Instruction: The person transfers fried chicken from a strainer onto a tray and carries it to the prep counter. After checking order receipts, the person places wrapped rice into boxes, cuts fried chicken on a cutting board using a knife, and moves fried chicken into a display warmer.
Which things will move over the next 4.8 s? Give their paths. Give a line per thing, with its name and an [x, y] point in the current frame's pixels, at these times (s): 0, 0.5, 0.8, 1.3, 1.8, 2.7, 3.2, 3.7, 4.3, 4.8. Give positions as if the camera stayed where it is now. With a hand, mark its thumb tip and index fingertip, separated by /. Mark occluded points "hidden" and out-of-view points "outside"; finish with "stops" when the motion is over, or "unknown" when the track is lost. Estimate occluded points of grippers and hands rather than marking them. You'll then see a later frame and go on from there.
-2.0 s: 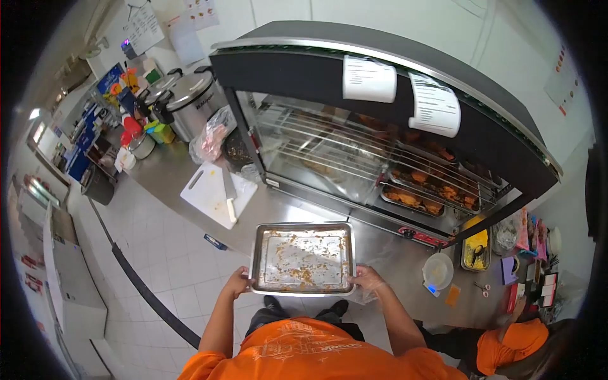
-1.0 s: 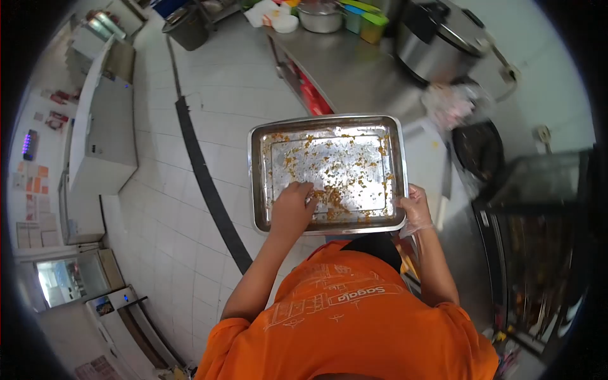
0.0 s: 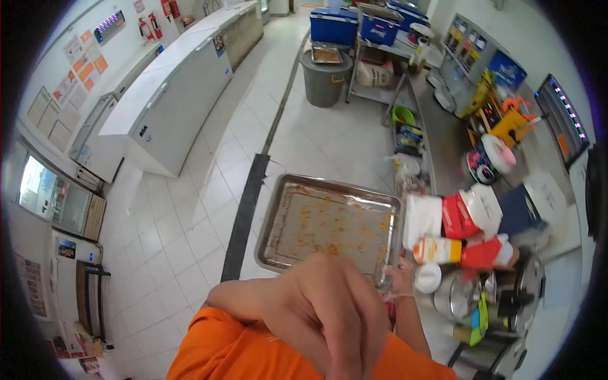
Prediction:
steel tray with crumbs: [331, 229] [341, 88] [335, 41] outside [361, 1] [307, 21] [310, 47] [310, 35] hidden hidden
left hand: outside/[335, 374] [304, 12]/[303, 12] [278, 46]/[277, 47] outside outside [286, 17]/[285, 18] [301, 35]/[302, 37] [313, 48]/[315, 48] [310, 53]/[312, 56] [396, 85]/[407, 85]
right hand: [386, 269]/[384, 261] [384, 112]/[384, 108] [372, 49]/[372, 48] [379, 11]/[381, 13] [385, 8]/[389, 9] [323, 26]/[326, 29] [306, 60]/[306, 64] [324, 51]/[322, 59] [314, 74]/[315, 83] [270, 123]/[268, 130]

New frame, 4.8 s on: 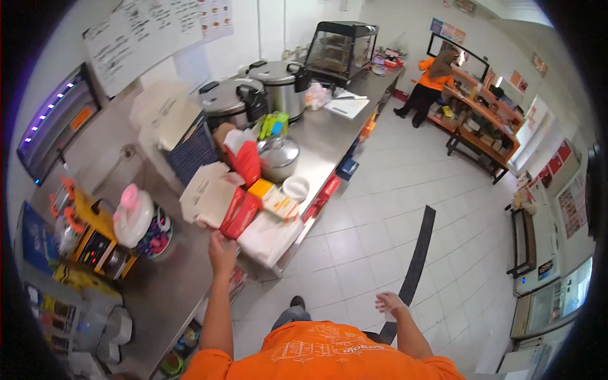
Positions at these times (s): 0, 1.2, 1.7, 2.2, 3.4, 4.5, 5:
navy and white paper takeaway box: [171, 116] [171, 116] [180, 100] [166, 117] [379, 93] [365, 97] [359, 102]
left hand: [233, 242]/[221, 232] [216, 147]/[205, 148] [202, 98]/[184, 107] [190, 115]/[181, 124] [374, 93]/[364, 91] [362, 92]/[361, 94] [366, 97]/[360, 99]
right hand: [377, 297]/[377, 296] [408, 182]/[407, 186] [395, 150]/[394, 152] [386, 131]/[384, 133] [397, 83]/[390, 82] [369, 79]/[365, 81] [362, 82]/[358, 87]

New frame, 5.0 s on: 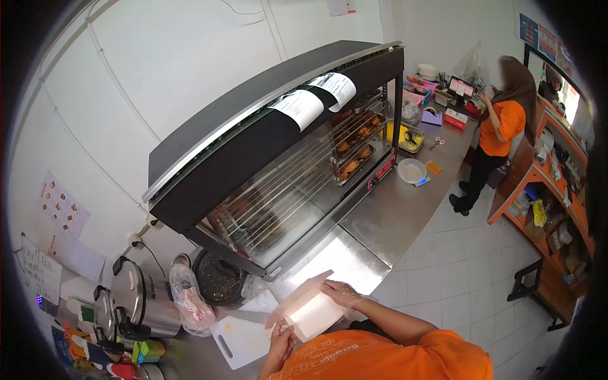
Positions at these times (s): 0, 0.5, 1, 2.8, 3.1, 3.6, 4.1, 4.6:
navy and white paper takeaway box: [310, 309] [310, 317] [319, 277] [330, 269] stops
clear plastic bag of sachets: [191, 301] [191, 301] [180, 308] [191, 302] stops
steel rice cooker lid with black handle: [127, 296] [127, 296] [127, 296] [103, 266] [121, 291] [127, 297] stops
white wrapped rice portion: hidden hidden hidden [122, 311] [155, 321] [311, 300] [326, 288] [332, 284]
display warmer sliding glass door: [271, 209] [271, 209] [271, 209] hidden hidden hidden [256, 223] [308, 214]
left hand: [291, 328]/[287, 322] [296, 333]/[291, 318] [201, 332]/[195, 330] [68, 268]/[59, 264] [94, 300]/[81, 298] [123, 321]/[110, 322] [269, 262]/[234, 252] [302, 248]/[280, 224]
right hand: [321, 287]/[323, 285] [318, 295]/[324, 298] [339, 270]/[343, 268] [128, 319]/[129, 304] [158, 321]/[167, 313] [307, 300]/[326, 285] [325, 284]/[337, 271] [303, 234]/[303, 229]

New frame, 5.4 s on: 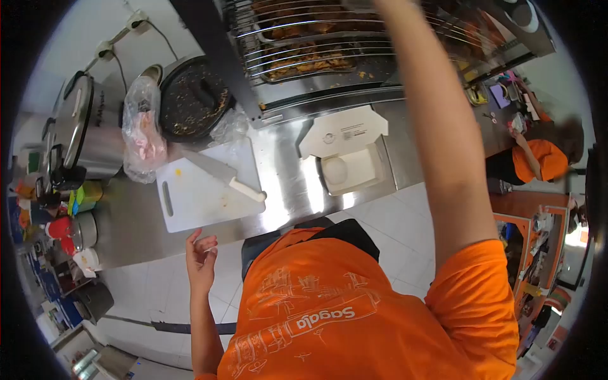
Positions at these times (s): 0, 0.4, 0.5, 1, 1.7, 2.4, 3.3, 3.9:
fried chicken piece: hidden hidden hidden hidden [289, 117] [196, 208] [194, 203] [195, 199]
white-handled kitchen knife: [224, 176] [224, 176] [224, 176] [224, 176] [224, 176] [219, 171] [206, 184] [208, 190]
left hand: [215, 250]/[202, 229] [221, 260]/[211, 243] [219, 264]/[209, 248] [213, 264]/[206, 254] [195, 253]/[188, 244] [194, 223]/[193, 214] [196, 220]/[192, 213] [197, 215]/[196, 210]
right hand: outside outside outside outside [305, 123]/[308, 115] [229, 196]/[230, 187] [219, 205]/[221, 199] [215, 210]/[217, 203]

